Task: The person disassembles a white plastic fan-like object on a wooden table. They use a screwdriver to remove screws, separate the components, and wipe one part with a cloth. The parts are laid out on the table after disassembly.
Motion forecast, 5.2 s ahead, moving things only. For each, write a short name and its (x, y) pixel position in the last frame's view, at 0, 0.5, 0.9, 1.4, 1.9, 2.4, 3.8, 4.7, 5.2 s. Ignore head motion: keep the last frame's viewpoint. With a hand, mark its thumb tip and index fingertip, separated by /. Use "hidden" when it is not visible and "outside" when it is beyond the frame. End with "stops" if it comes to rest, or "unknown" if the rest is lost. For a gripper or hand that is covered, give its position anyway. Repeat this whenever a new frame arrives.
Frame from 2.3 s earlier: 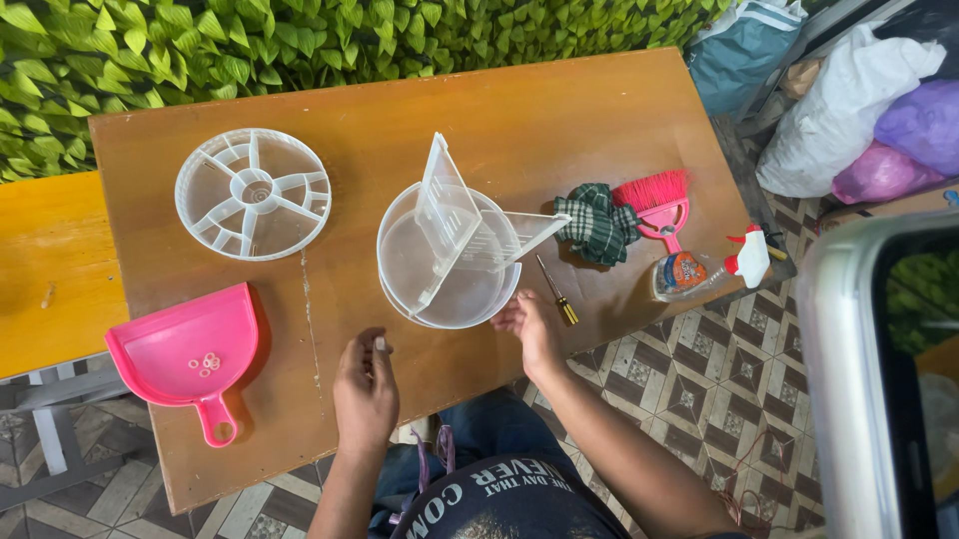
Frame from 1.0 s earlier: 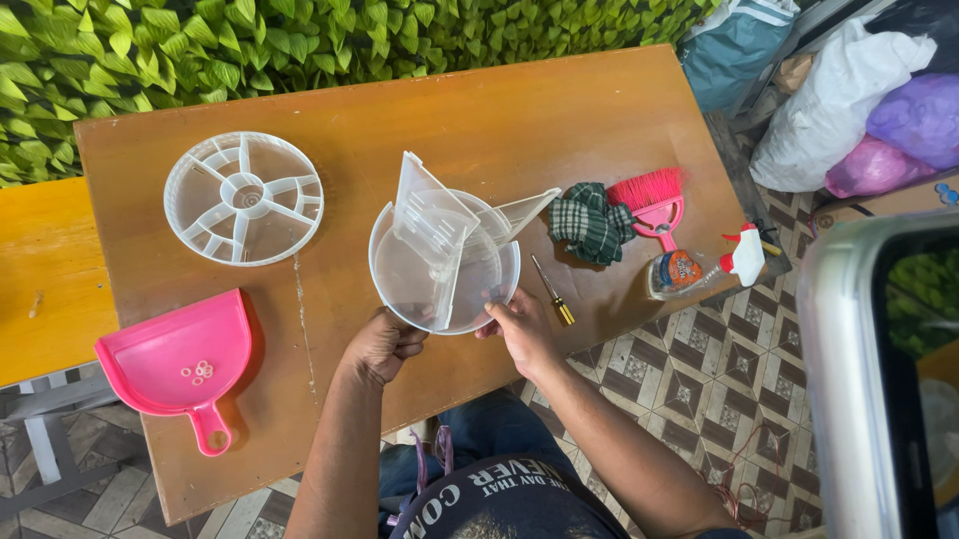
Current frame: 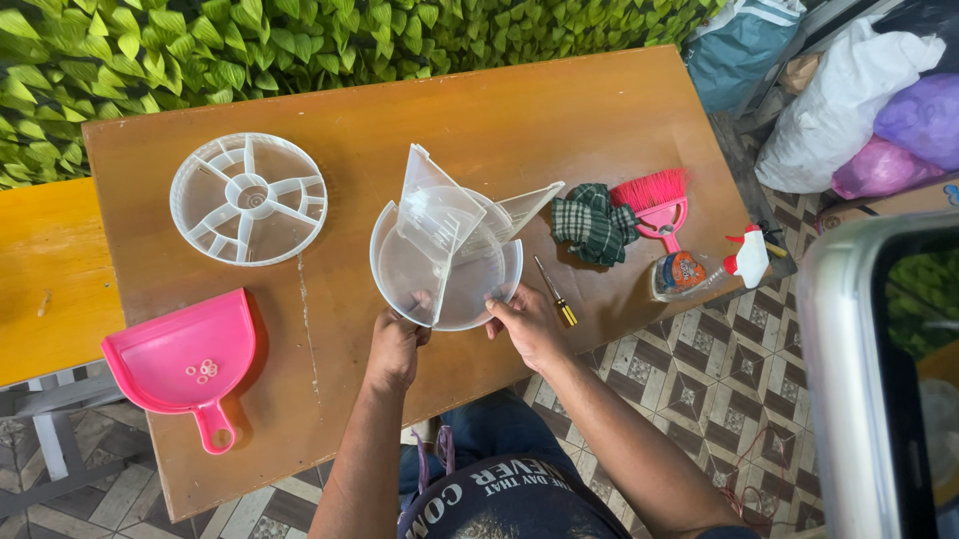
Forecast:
left hand: (425, 296)/(433, 303) (427, 300)/(434, 303) (434, 313)/(437, 311) (430, 317)/(434, 317) (424, 301)/(431, 306) (415, 323)/(422, 328) (384, 284)/(392, 296) (404, 286)/(406, 296) (396, 288)/(399, 299)
right hand: (488, 301)/(483, 299) (488, 301)/(483, 301) (491, 303)/(485, 299) (489, 305)/(483, 300) (485, 303)/(481, 300) (487, 300)/(482, 301) (486, 297)/(480, 294) (510, 274)/(510, 276) (467, 268)/(487, 286)

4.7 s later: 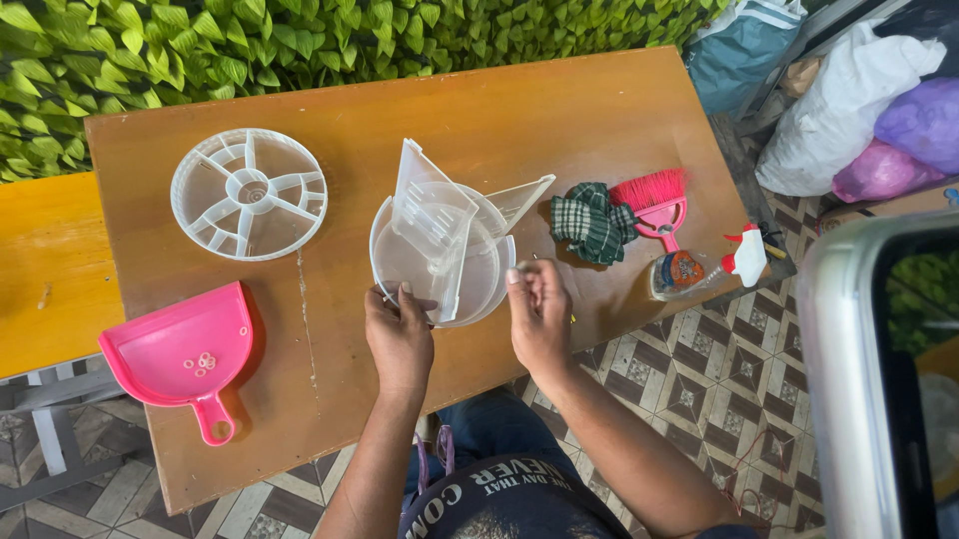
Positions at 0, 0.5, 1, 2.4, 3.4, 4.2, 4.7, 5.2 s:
clear plastic three-panel divider with round base: (445, 243) (443, 247) (443, 245) (442, 243) (434, 218) (428, 223) stops
clear plastic wedge-shaped tray: (399, 264) (384, 261) (369, 362) (524, 312) (508, 292) stops
clear plastic wedge-shaped tray: (479, 280) (476, 290) (476, 290) (476, 290) (468, 256) (470, 251) (467, 250) (474, 241)
screwdriver with yellow and black handle: (568, 311) (568, 311) (568, 311) (552, 288) (540, 251) stops
left hand: (406, 284)/(408, 294) (398, 286)/(401, 297) (366, 390)/(375, 396) (434, 324)/(418, 310) (415, 308)/(402, 284) (422, 249)/(418, 264) (417, 244)/(423, 252) (398, 290)/(400, 294)
right hand: (512, 273)/(512, 275) (469, 266)/(489, 284) (515, 273)/(508, 307) (553, 314)/(555, 304) (490, 262)/(480, 270) (471, 270)/(467, 278) (469, 269)/(466, 276) (482, 264)/(474, 269)

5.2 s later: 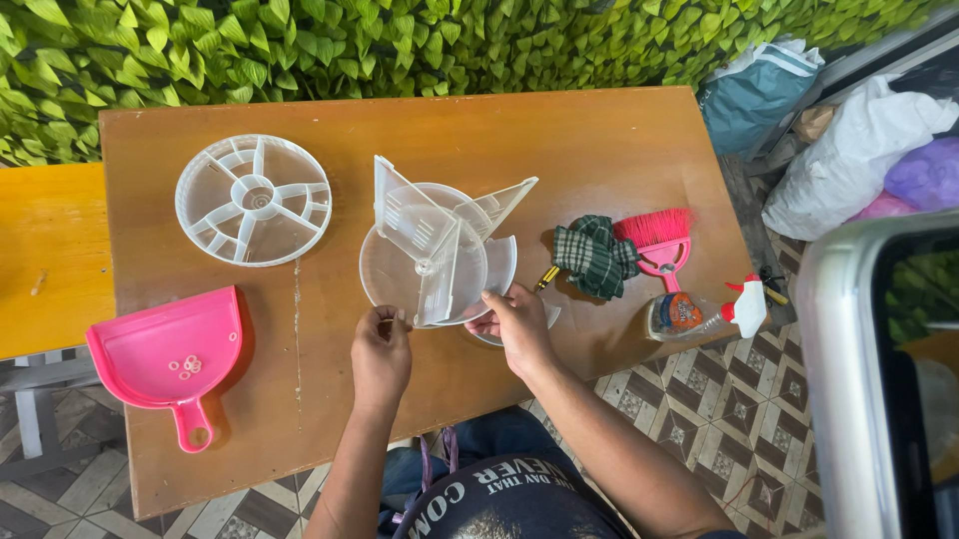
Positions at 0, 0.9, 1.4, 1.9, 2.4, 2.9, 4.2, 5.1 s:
clear plastic wedge-shaped tray: (484, 277) (488, 274) (484, 275) (526, 314) (517, 316) stops
screwdriver with yellow and black handle: (544, 281) (544, 281) (544, 281) (544, 281) (544, 281) (552, 283) (586, 326) (639, 335)
left hand: (400, 313)/(402, 316) (235, 367)/(220, 354) (440, 322)/(429, 291) (417, 361)/(408, 344) (411, 387)/(408, 364) stops
right hand: (487, 292)/(478, 296) (497, 284)/(491, 281) (497, 280)/(491, 282) (526, 322)/(521, 325) (540, 334)/(529, 355) (566, 299)/(552, 281) (577, 334)/(601, 325) (632, 340)/(643, 341)

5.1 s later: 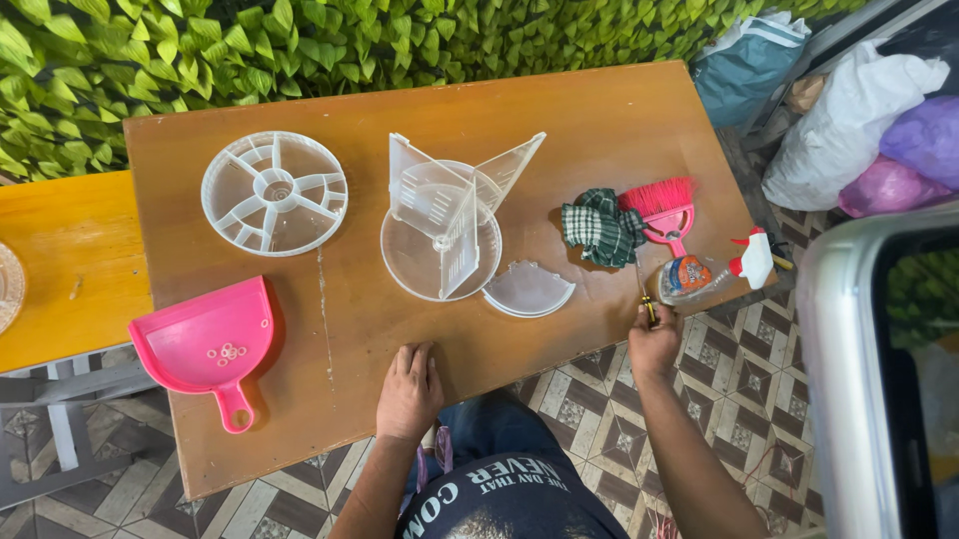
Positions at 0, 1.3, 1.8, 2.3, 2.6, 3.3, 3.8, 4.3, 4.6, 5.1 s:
clear plastic three-panel divider with round base: (445, 220) (445, 220) (445, 220) (440, 223) (421, 231) (412, 246) (408, 276) (405, 297) stops
clear plastic wedge-shaped tray: (448, 187) (448, 187) (448, 187) (448, 187) (448, 187) (448, 187) (448, 187) (448, 187) (390, 262) (455, 196)
clear spray bottle with white and red trigger: (712, 273) (639, 283) (635, 295) stops
left hand: (431, 366)/(430, 343) (435, 365)/(433, 345) (434, 366)/(430, 346) (429, 310)/(416, 291) (430, 318)/(414, 298) (421, 342)/(421, 310) (410, 363)/(404, 346) (394, 372)/(387, 357) stops
right hand: (641, 308)/(652, 308) (629, 292)/(646, 302) (754, 312)/(767, 295) (536, 332)/(542, 308) (534, 323)/(537, 299) (436, 307)/(453, 310) (489, 276)/(483, 277) (433, 237)/(430, 226) (424, 249)/(423, 241) (492, 210)/(498, 188)

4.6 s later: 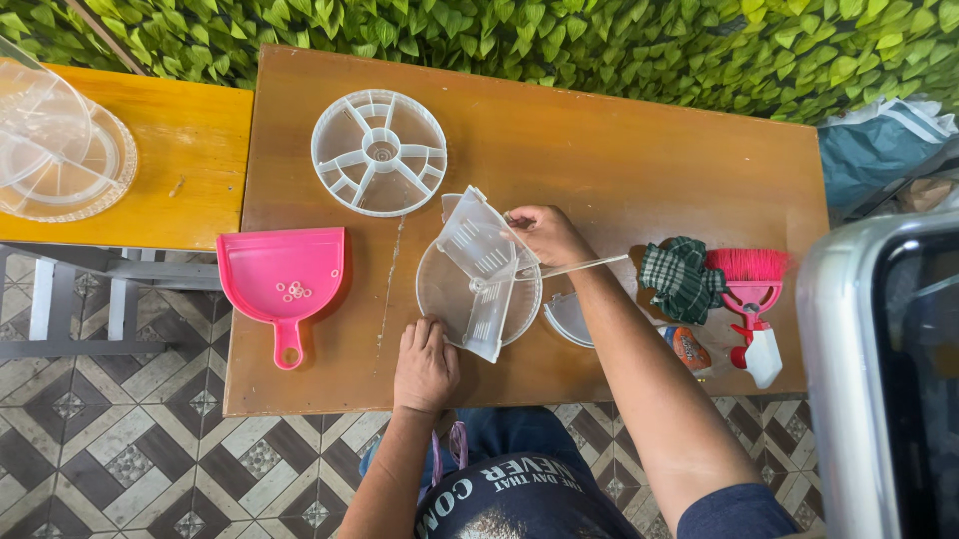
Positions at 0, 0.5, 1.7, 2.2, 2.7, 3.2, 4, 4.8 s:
clear plastic three-panel divider with round base: (484, 275) (485, 274) (487, 264) (509, 231) (523, 213) (523, 198) (525, 212) (528, 212)
clear plastic wedge-shaped tray: (493, 240) (569, 192) (610, 302) (626, 302) stops
left hand: (446, 345)/(445, 329) (448, 342)/(445, 327) (455, 343)/(450, 324) (461, 341)/(461, 323) (504, 323)/(502, 297) (521, 281)/(526, 251) (523, 263)/(518, 228) (509, 273)/(548, 232)
right hand: (503, 233)/(503, 225) (581, 215)/(593, 194) (592, 321)/(604, 317) (522, 345)/(540, 306) (550, 330)/(551, 303) (572, 292)/(579, 258) (597, 285)/(614, 266) (698, 367)/(706, 371)

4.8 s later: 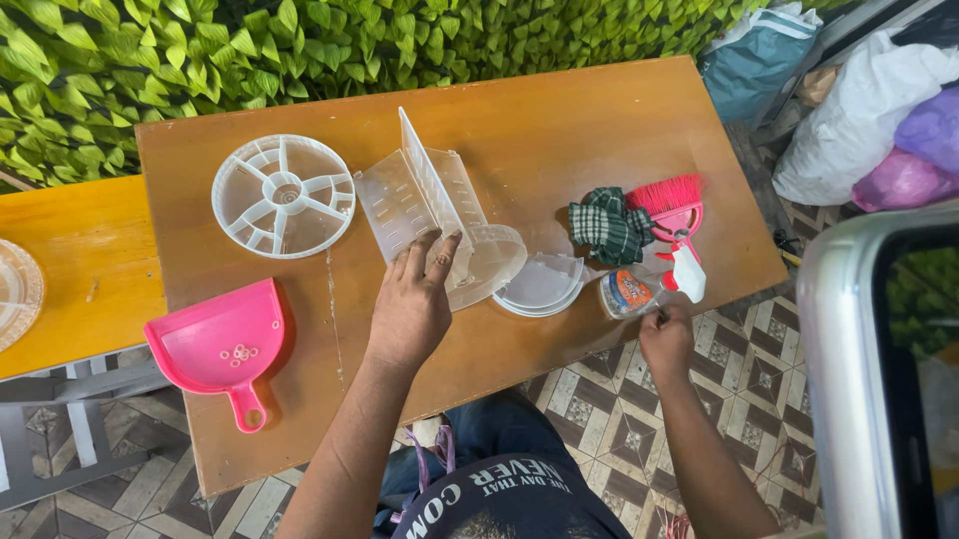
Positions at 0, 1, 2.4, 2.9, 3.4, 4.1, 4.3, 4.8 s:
screwdriver with yellow and black handle: (656, 310) (487, 281) (490, 290) (501, 282) (499, 271) (496, 289) (496, 294) (494, 306)
left hand: (431, 282)/(454, 233) (457, 266)/(466, 231) (460, 259)/(459, 221) (466, 264)/(473, 225) (457, 260)/(466, 221) (457, 262)/(469, 223) stops
right hand: (655, 313)/(663, 315) (497, 298)/(497, 284) (497, 305)/(497, 297) (504, 305)/(508, 289) (505, 297)/(506, 273) (482, 247)/(494, 285) (483, 247)/(497, 285) (503, 246)/(493, 284)

